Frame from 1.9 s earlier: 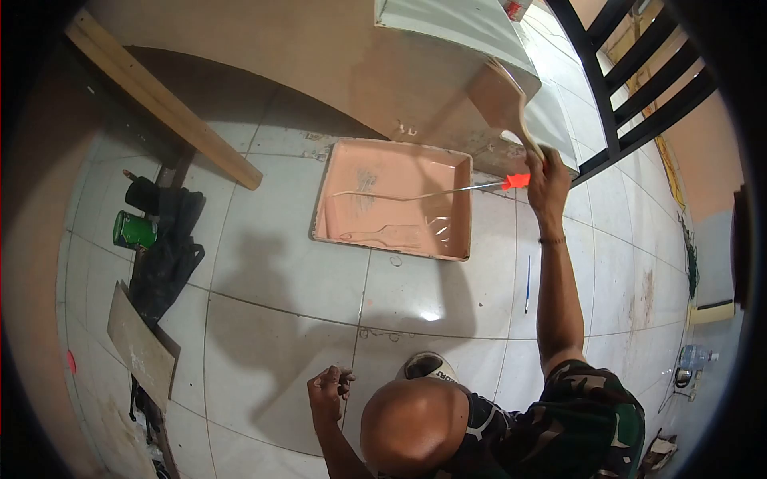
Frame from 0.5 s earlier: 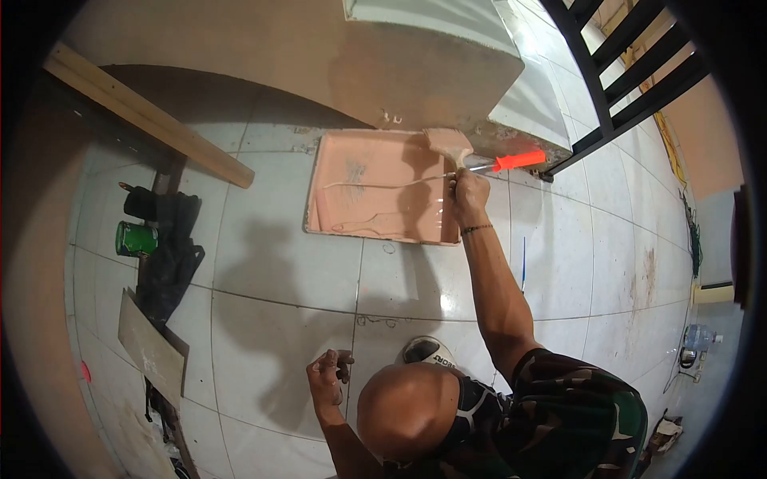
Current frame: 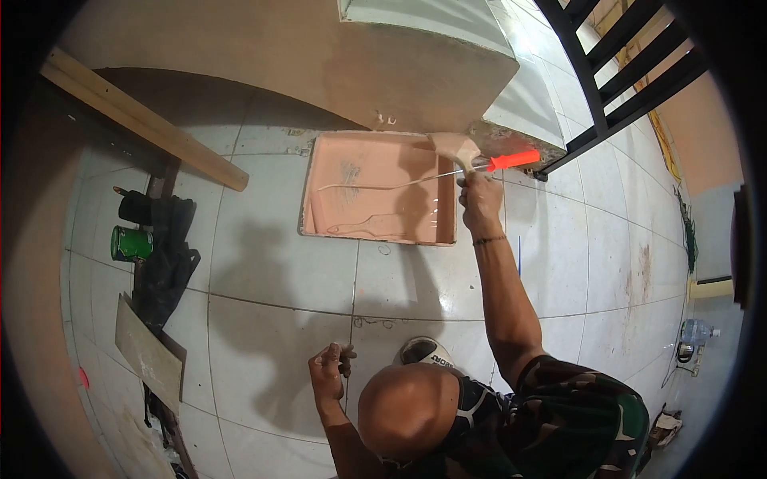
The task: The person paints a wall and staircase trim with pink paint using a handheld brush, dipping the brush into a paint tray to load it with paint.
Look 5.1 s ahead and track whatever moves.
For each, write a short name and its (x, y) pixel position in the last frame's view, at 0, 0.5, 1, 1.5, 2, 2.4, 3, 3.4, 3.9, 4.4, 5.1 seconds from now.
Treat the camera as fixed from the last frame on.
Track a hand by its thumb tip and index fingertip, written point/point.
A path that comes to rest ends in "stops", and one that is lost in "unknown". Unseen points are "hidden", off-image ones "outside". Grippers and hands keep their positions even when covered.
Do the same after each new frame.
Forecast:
wide wooden paint brush: (459, 148) (494, 97) (425, 134) (449, 126) (410, 83) (383, 137) (353, 138) (342, 140) (363, 113) (409, 59) (441, 60)
left hand: (334, 343)/(350, 350) (336, 346)/(351, 351) (330, 353)/(346, 358) (328, 351)/(344, 358) (325, 357)/(341, 363) (324, 358)/(339, 363) (320, 364)/(338, 369) (316, 372)/(333, 375) (319, 369)/(336, 372) (325, 363)/(340, 369) (330, 359)/(345, 365)
right hand: (472, 169)/(466, 175) (516, 145)/(504, 154) (438, 138)/(431, 140) (469, 164)/(461, 171) (429, 116)/(422, 125) (399, 154)/(391, 162) (369, 166)/(362, 172) (350, 153)/(343, 159) (384, 145)/(373, 149) (437, 108)/(425, 117) (471, 106)/(458, 110)

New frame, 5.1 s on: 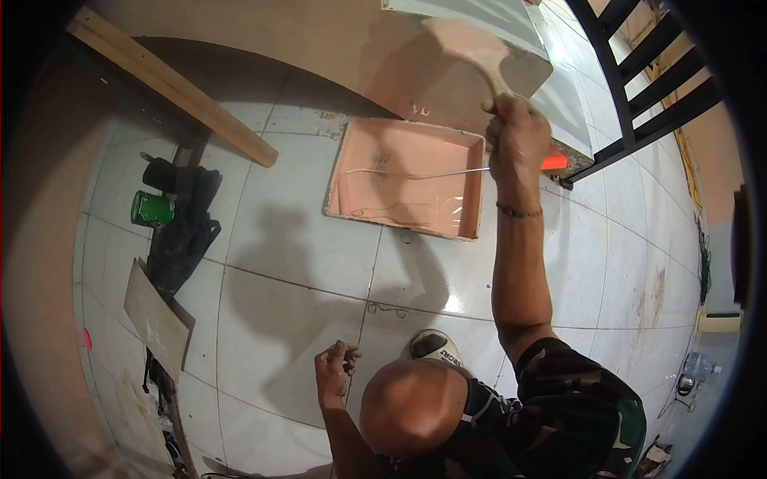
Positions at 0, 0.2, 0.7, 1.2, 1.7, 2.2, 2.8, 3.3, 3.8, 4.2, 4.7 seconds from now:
wide wooden paint brush: (479, 53) (516, 92) (500, 88) (549, 104) (562, 128) (519, 188) (492, 164) (443, 145) (455, 151) (424, 131) (415, 125)
pink paint tray: (407, 177) (407, 177) (407, 177) (407, 177) (407, 177) (409, 179) (409, 205) (410, 223) stops
paint roller with orange handle: (453, 174) (453, 174) (453, 174) (453, 174) (453, 174) (463, 167) (460, 193) (459, 212) (457, 214) (451, 219) (476, 216)
small paint-covered brush: (397, 214) (397, 214) (397, 214) (397, 214) (397, 214) (397, 211) (400, 240) (400, 260) stops
left hand: (340, 340)/(354, 348) (344, 338)/(358, 347) (346, 339)/(359, 348) (355, 333)/(367, 343) (359, 332)/(371, 343) (411, 224)/(403, 227) (413, 251)/(404, 245) (409, 271)/(400, 266) (408, 276)/(402, 273) stops
right hand: (505, 99)/(492, 102) (544, 142)/(531, 141) (524, 144)/(523, 135) (569, 158)/(568, 149) (576, 181)/(572, 176) (520, 238)/(509, 236) (495, 196)/(490, 192) (445, 158)/(442, 158) (459, 167)/(457, 171) (426, 143)/(423, 143) (416, 142)/(414, 145)

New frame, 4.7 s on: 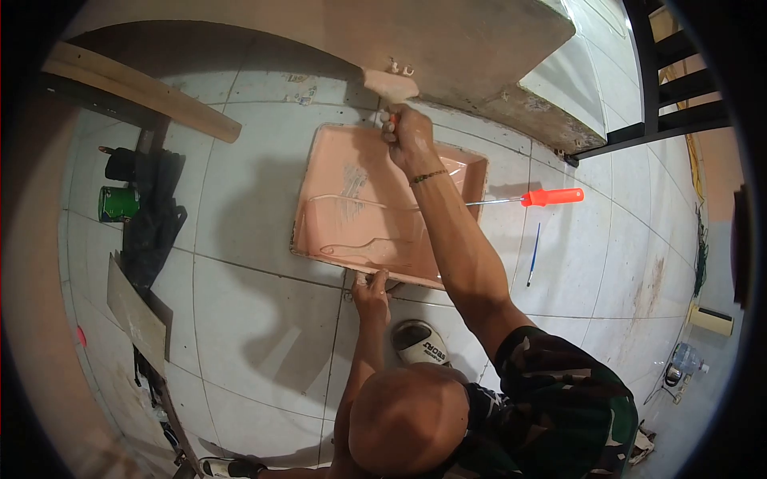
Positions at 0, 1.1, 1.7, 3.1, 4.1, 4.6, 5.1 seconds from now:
wide wooden paint brush: (393, 89) (405, 104) (412, 115) (398, 102) (399, 135) (424, 108) (378, 97)
paint roller with orange handle: (467, 205) (438, 207) (442, 205) (437, 207) (420, 209) (437, 208) (427, 211)
right hand: (395, 109)/(391, 113) (419, 143)/(419, 145) (431, 151)/(428, 160) (414, 136)/(409, 142) (418, 159)/(410, 159) (431, 125)/(428, 126) (388, 113)/(386, 115)

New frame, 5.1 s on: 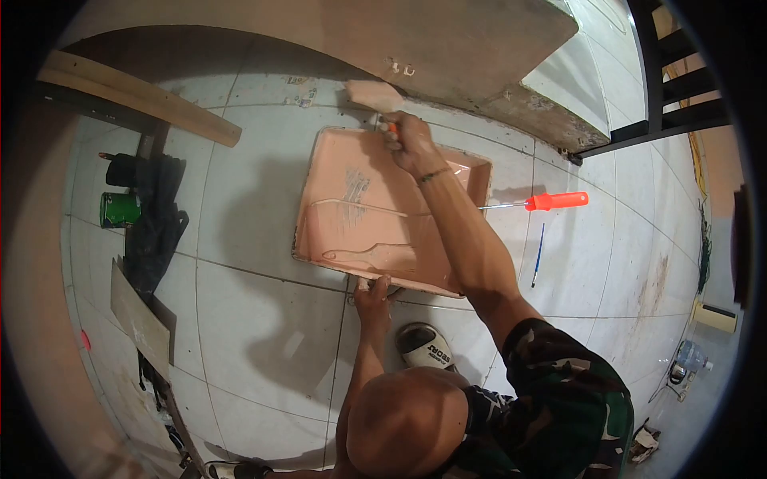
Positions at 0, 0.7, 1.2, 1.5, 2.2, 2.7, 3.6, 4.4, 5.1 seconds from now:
wide wooden paint brush: (379, 98) (402, 102) (424, 119) (379, 103) (372, 91) (285, 69) (428, 112) (432, 107) (470, 126)
pink paint tray: (391, 210) (391, 209) (391, 210) (391, 211) (391, 210) (390, 211) (389, 221) (390, 228) (390, 228)
paint roller with orange handle: (430, 214) (449, 211) (429, 219) (461, 216) (449, 213) (438, 217) (434, 235) (449, 242) (449, 242)
small paint-covered brush: (376, 256) (378, 255) (376, 256) (376, 255) (375, 255) (373, 257) (374, 269) stops
left hand: (385, 277)/(382, 273) (386, 278)/(378, 268) (386, 278)/(379, 270) (386, 279)/(380, 270) (384, 277)/(379, 273) (383, 276)/(379, 270) (384, 289)/(379, 283) (366, 347)/(374, 351) (344, 357)/(351, 367)
right hand: (389, 114)/(387, 117) (407, 130)/(399, 130) (429, 150)/(422, 148) (388, 128)/(384, 134) (369, 115)/(363, 121) (294, 102)/(291, 108) (430, 130)/(429, 134) (436, 127)/(435, 134) (474, 139)/(474, 146)

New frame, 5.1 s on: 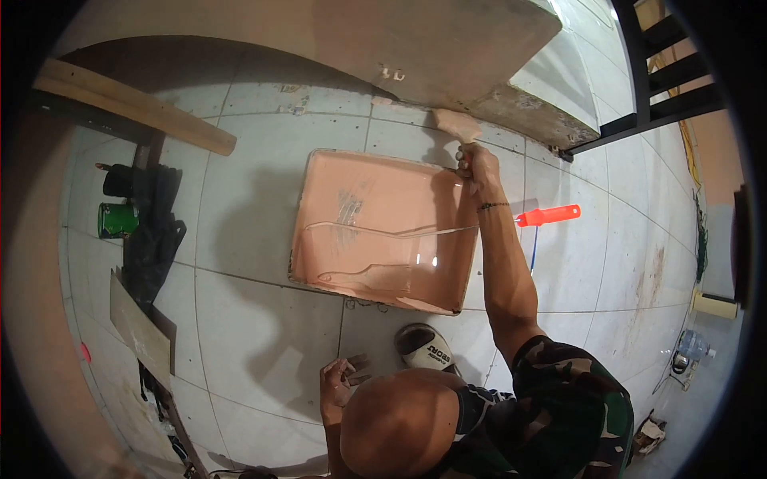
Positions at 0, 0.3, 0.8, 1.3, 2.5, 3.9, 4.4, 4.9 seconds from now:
wide wooden paint brush: (460, 127) (478, 100) (471, 92) (463, 129) (432, 237) (383, 115) (473, 147) (510, 124)
left hand: (345, 360)/(352, 370) (340, 359)/(349, 368) (339, 368)/(347, 378) (336, 367)/(344, 375) (341, 339)/(349, 338) (332, 357)/(339, 355) stops
right hand: (465, 140)/(465, 146) (478, 132)/(475, 139) (481, 105)/(478, 108) (474, 155)/(467, 154) (465, 276)/(466, 281) (390, 129)/(387, 133) (483, 175)/(473, 179) (512, 141)/(510, 146)

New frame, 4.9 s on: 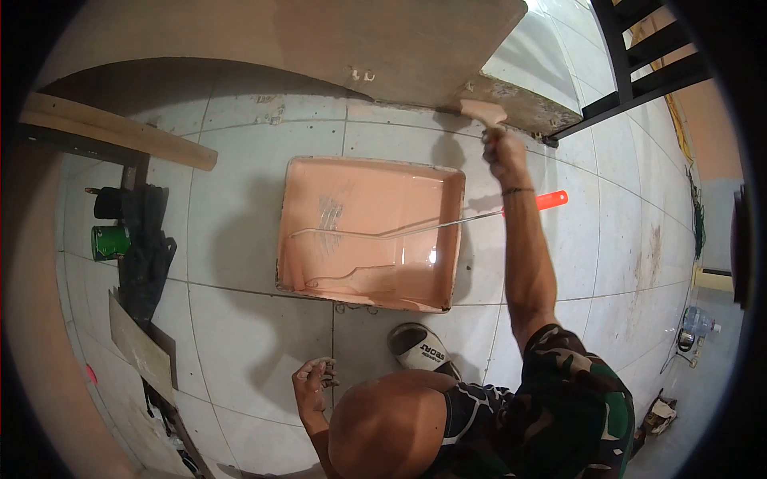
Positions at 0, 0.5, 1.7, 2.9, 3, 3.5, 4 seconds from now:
wide wooden paint brush: (485, 114) (503, 128) (524, 108) (558, 127) (574, 140) (469, 131) (445, 117)
right hand: (489, 131)/(487, 136) (517, 161)/(511, 165) (550, 139)/(553, 138) (569, 157)/(571, 160) (579, 165)/(580, 172) (489, 162)/(495, 165) (476, 133)/(479, 132)

